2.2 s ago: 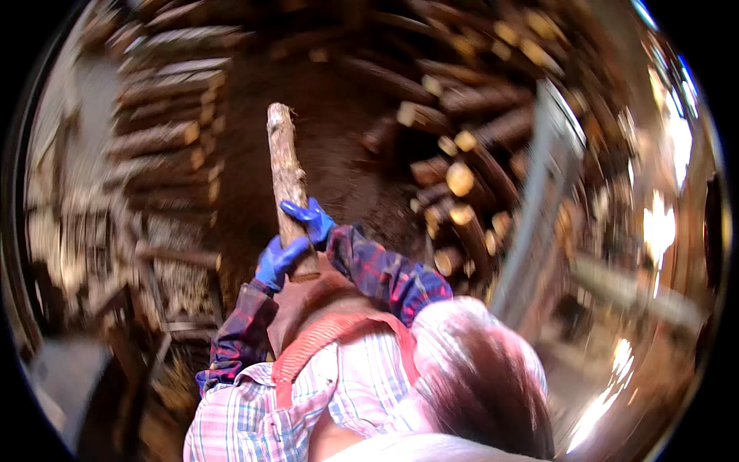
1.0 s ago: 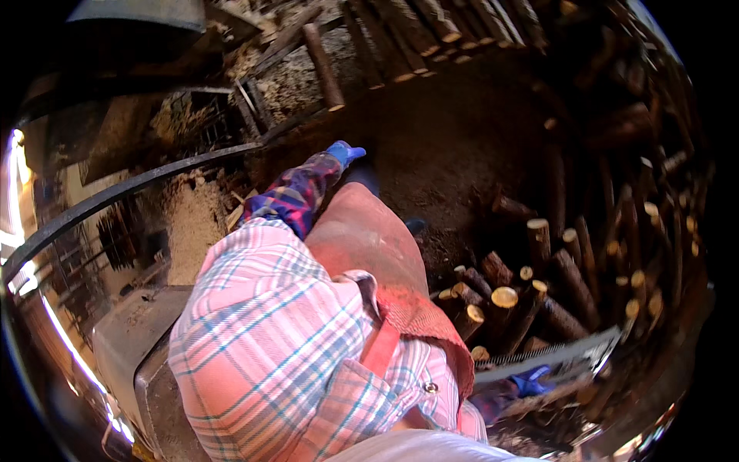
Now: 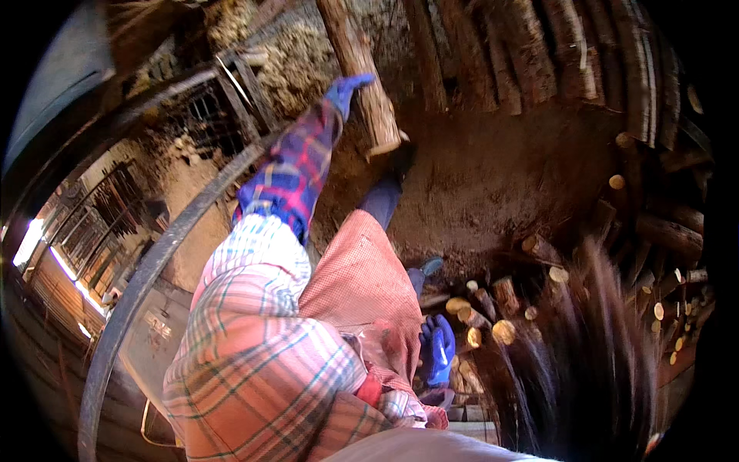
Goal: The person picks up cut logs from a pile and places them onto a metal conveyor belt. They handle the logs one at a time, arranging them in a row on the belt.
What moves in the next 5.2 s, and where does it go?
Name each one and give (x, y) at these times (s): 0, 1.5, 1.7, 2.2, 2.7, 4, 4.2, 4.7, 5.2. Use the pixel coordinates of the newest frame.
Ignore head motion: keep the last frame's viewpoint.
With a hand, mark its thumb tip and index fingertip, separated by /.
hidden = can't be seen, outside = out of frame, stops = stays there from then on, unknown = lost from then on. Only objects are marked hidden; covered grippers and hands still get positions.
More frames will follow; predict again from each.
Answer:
rough brown log: (359, 72) (496, 439) (514, 445) hidden hidden hidden hidden hidden outside
long knotty log: (544, 10) (544, 10) (544, 10) outside (562, 10) outside outside outside outside
left hand: (376, 77)/(379, 72) (499, 343)/(505, 314) (489, 281)/(479, 249) (540, 20)/(517, 18) (546, 3)/(542, 4) outside (556, 440)/(574, 417) (548, 452)/(540, 441) outside
right hand: (427, 330)/(427, 316) (494, 429)/(500, 434) (516, 430)/(520, 434) (472, 355)/(481, 338) (491, 335)/(492, 324) outside (511, 449)/(515, 447) outside outside

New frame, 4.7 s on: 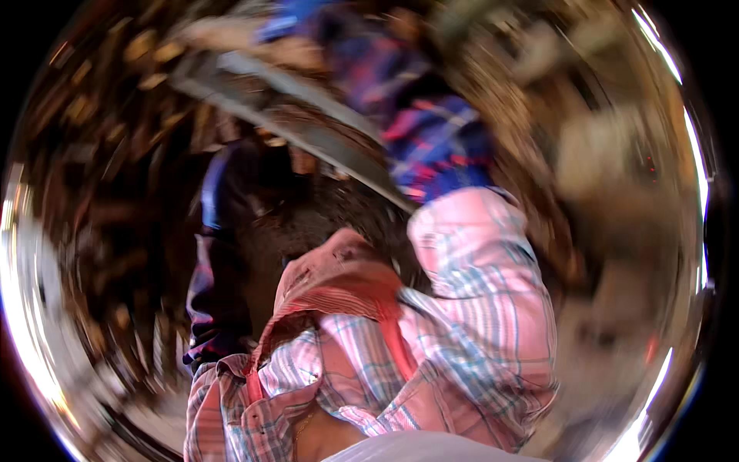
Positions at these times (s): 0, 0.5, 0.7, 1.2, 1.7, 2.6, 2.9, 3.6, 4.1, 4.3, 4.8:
slender pale-barked log: (518, 187) (518, 187) (518, 187) (518, 187) (518, 187) (518, 187) (518, 187) (518, 187) (544, 209) (547, 244) (539, 232)
long knotty log: (260, 40) (399, 222) (566, 409) (536, 307) (480, 203) (229, 211) (269, 141) (244, 60) (306, 39) stops
left hand: (212, 167)/(234, 158) (341, 184)/(367, 175) (619, 287)/(651, 233) (505, 265)/(493, 263) (412, 216)/(397, 203) (252, 236)/(240, 232) (293, 185)/(285, 185) (246, 31)/(241, 23) (558, 221)/(560, 201) (552, 258)/(553, 249) (549, 249)/(561, 230)
right hand: (296, 93)/(299, 60) (377, 289)/(405, 237) (549, 327)/(576, 255) (482, 313)/(491, 296) (514, 284)/(529, 262) (610, 117)/(611, 118) (606, 108)/(611, 106) (669, 291)/(674, 294) (609, 270)/(608, 265) (560, 268)/(566, 267) (565, 268)/(576, 265)

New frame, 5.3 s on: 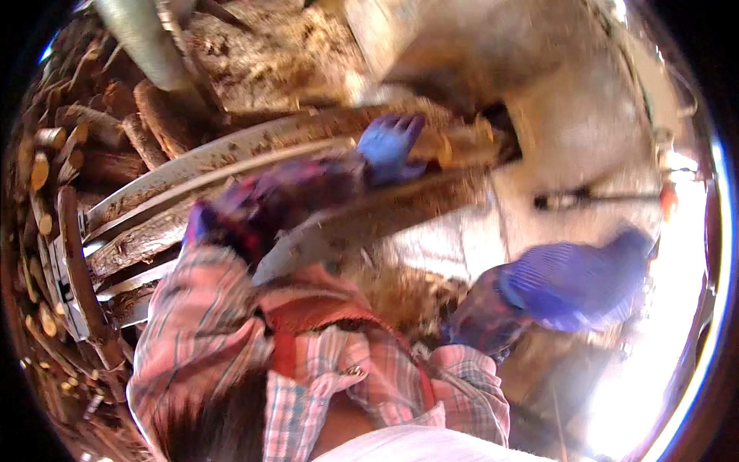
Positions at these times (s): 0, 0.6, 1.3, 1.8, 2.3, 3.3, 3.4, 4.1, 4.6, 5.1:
slender pale-barked log: (398, 156) (368, 115) stops
long knotty log: (83, 281) (83, 281) (66, 279) (105, 328) (197, 285) (352, 170) (360, 206) (364, 194) (290, 185) (310, 191)
left hand: (400, 154)/(396, 112) (136, 361)/(131, 355) (100, 328)/(77, 331) (151, 379)/(137, 358) (263, 387)/(195, 341) (355, 289)/(333, 253) (355, 289)/(338, 257) (377, 375)/(318, 315) (318, 305)/(284, 273) (321, 304)/(287, 262)
right hand: (544, 170)/(568, 162) outside (185, 272)/(163, 243) (143, 350)/(140, 340) (246, 388)/(223, 334) (371, 255)/(363, 238) (367, 248)/(356, 237) (417, 355)/(394, 293) (323, 240)/(311, 237) (338, 241)/(329, 235)

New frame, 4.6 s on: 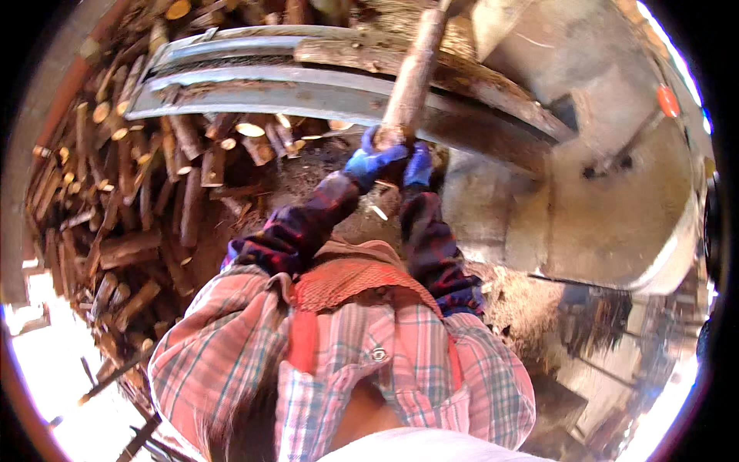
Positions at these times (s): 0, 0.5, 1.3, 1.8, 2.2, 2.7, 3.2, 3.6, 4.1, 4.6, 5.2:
long knotty log: (412, 81) (426, 88) (349, 95) (294, 23) (265, 54) (281, 49) (222, 84) (312, 68) (544, 43) (428, 111) (335, 72)
left hand: (400, 155)/(380, 129) (404, 152)/(388, 121) (336, 197)/(325, 144) (283, 151)/(258, 139) (298, 212)/(279, 211) (264, 215)/(253, 217) (206, 108)/(191, 55) (269, 130)/(280, 104) (482, 87)/(488, 33) (408, 139)/(416, 144) (285, 109)/(314, 81)
right hand: (416, 141)/(405, 139) (434, 128)/(424, 134) (346, 86)/(357, 81) (239, 11)/outside (298, 71)/(296, 40) (307, 61)/(305, 35) (238, 100)/(218, 69) (320, 104)/(330, 50) (518, 70)/(533, 70) (435, 131)/(430, 131) (325, 67)/(359, 67)

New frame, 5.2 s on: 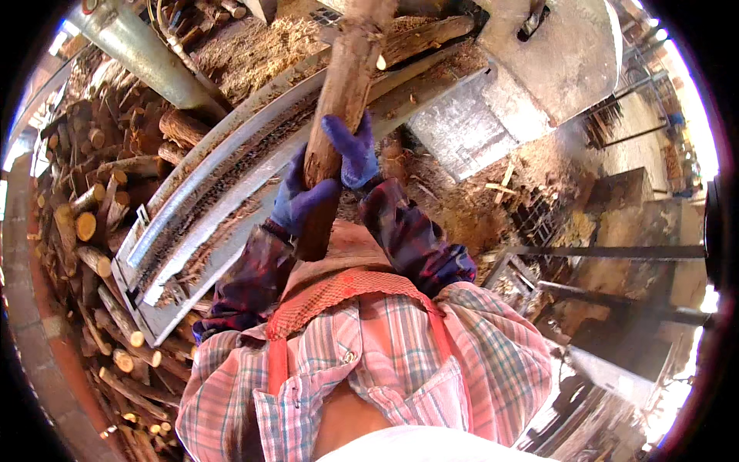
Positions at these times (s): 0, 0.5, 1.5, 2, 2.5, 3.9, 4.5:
long knotty log: (344, 115) (321, 64) (439, 165) (439, 165) (439, 165) (439, 165) hidden
thick flaky-barked log: (446, 396) (446, 396) (446, 396) (459, 402) (456, 403) (288, 79) (420, 110)
left hand: (334, 181)/(320, 139) (282, 115)/(273, 86) (404, 379)/(418, 368) (371, 337)/(369, 334) (384, 357)/(388, 352) (300, 89)/(297, 63) (442, 214)/(446, 193)
right hand: (331, 119)/(343, 97) (361, 219)/(386, 185) (391, 378)/(392, 376) (442, 390)/(433, 405) (445, 409)/(443, 397) (326, 257)/(344, 233) (335, 405)/(336, 401)

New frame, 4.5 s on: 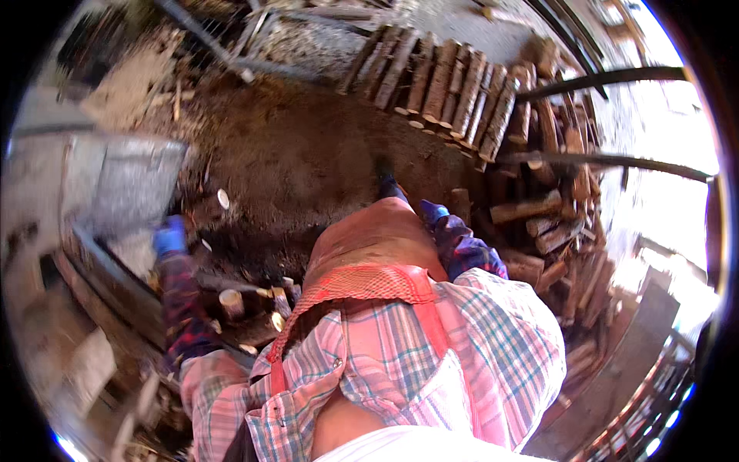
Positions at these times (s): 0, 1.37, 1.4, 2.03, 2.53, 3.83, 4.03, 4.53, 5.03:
straight reddish-brown log: (440, 81) (434, 82) (434, 82) (425, 87) (298, 200) (97, 295) hidden hidden hidden
thick shaggy brown log: (378, 64) (378, 64) (378, 64) (378, 64) (378, 64) (378, 64) (378, 64) (371, 67) (352, 50)
left hand: (150, 222)/(137, 227) (436, 116)/(415, 97) (437, 115)/(416, 97) (423, 128)/(410, 117) (298, 225)/(309, 213) (249, 188)/(239, 189) (361, 130)/(347, 124) (378, 86)/(357, 76) (344, 47)/(352, 61)
right hand: (420, 205)/(417, 204) (454, 116)/(438, 109) (454, 115)/(437, 108) (441, 104)/(427, 108) (307, 192)/(290, 199) (391, 175)/(390, 177) (384, 136)/(380, 139) (412, 143)/(417, 146) (388, 94)/(400, 86)

